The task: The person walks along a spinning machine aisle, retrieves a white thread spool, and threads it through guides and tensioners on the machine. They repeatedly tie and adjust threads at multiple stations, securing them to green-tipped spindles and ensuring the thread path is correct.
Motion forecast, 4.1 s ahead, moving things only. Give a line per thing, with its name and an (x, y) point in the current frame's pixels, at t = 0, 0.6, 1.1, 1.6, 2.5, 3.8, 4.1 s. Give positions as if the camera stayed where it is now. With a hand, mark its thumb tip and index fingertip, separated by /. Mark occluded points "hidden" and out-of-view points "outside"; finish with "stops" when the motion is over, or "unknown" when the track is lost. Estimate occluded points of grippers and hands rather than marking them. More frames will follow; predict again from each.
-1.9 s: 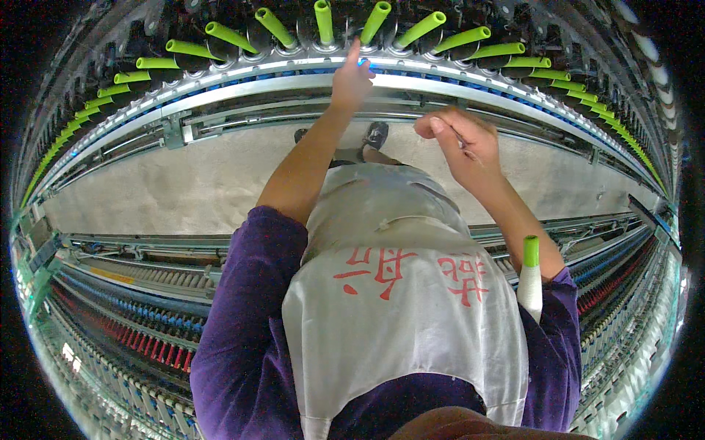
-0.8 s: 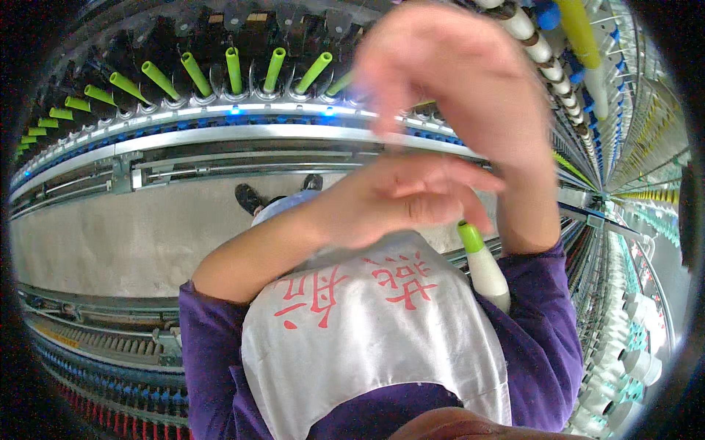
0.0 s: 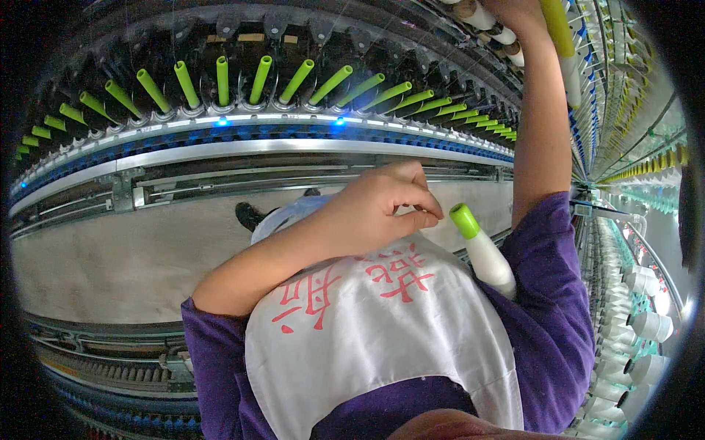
white thread spool with green tip: (485, 252) (465, 204) (444, 252) (445, 249) (455, 212) (454, 241) (425, 207)
left hand: (429, 224)/(433, 218) (271, 129)/(268, 128) (238, 125)/(242, 107) (241, 121)/(241, 119) (252, 136)/(245, 118) (259, 128)/(250, 106) (260, 131)/(253, 112)
right hand: outside (337, 168)/(325, 157) (375, 123)/(362, 126) (377, 118)/(364, 122) (353, 125)/(339, 132) (298, 148)/(297, 131) outside

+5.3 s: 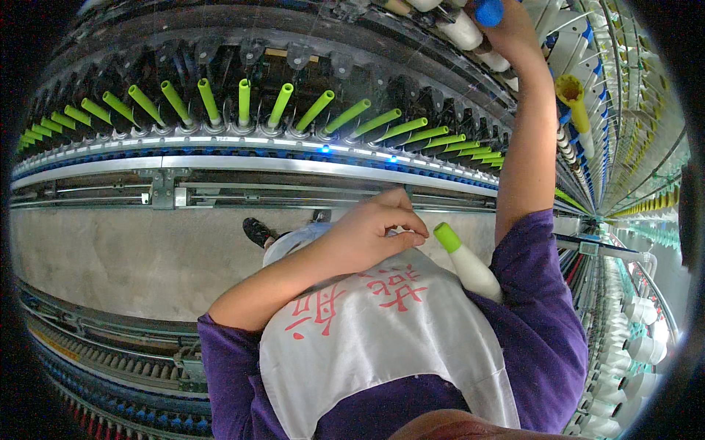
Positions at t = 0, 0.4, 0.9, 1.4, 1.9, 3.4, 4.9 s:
white thread spool with green tip: (468, 264) (475, 253) (464, 274) (468, 280) (465, 277) (482, 245) (466, 257)
left hand: (416, 244)/(422, 234) (386, 172)/(387, 168) (289, 146)/(287, 133) (303, 135)/(295, 133) (289, 188)/(290, 177) (277, 176)/(274, 165) (301, 152)/(292, 130)
right hand: (481, 14)/outside (395, 129)/(398, 119) (416, 148)/(404, 150) (412, 168)/(401, 170) (412, 165)/(401, 170) (409, 172)/(396, 176) (335, 174)/(329, 170)

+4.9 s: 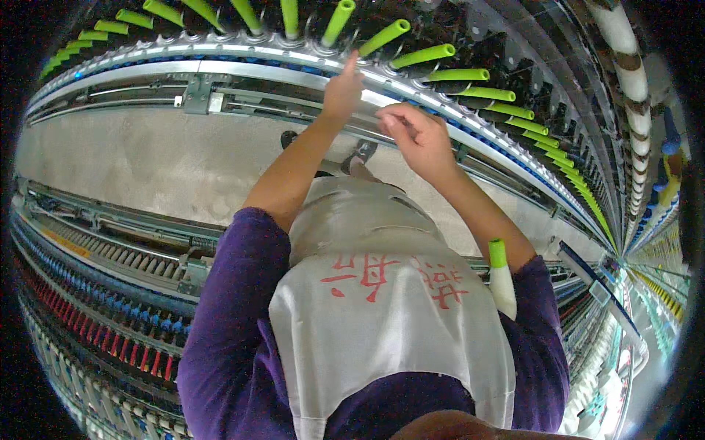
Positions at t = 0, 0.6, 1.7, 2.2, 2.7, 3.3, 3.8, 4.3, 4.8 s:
white thread spool with green tip: (501, 280) (498, 289) (439, 279) (391, 274) (79, 241) (72, 175) (106, 234) (101, 229) (51, 200)
left hand: (358, 80)/(353, 54) (376, 124)/(377, 109) (369, 290)/(386, 281) (171, 215)/(169, 208) (56, 207)/(57, 203) (66, 107)/(68, 101) (87, 73)/(93, 55) (87, 74)/(92, 61) (75, 81)/(77, 82)
right hand: (389, 123)/(384, 116) (435, 58)/(419, 63) unknown

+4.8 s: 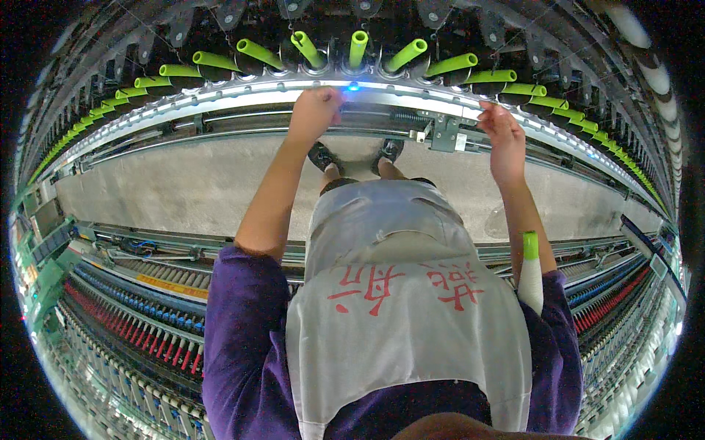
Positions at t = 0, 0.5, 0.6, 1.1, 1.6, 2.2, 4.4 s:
white thread spool with green tip: (531, 275) (532, 284) (534, 288) (525, 294) (533, 289) (474, 324) (198, 223)
left hand: (345, 98)/(344, 101) (315, 112)/(313, 101) (325, 119)/(321, 106) (361, 86)/(350, 66) (366, 89)/(353, 66) (407, 228)/(433, 197) (192, 189)/(204, 185)
right hand: (500, 110)/(481, 109) (476, 125)/(462, 128) (493, 143)/(476, 144) (441, 143)/(428, 147) (421, 141)/(422, 115) (292, 111)/(302, 111) (253, 207)/(255, 204)

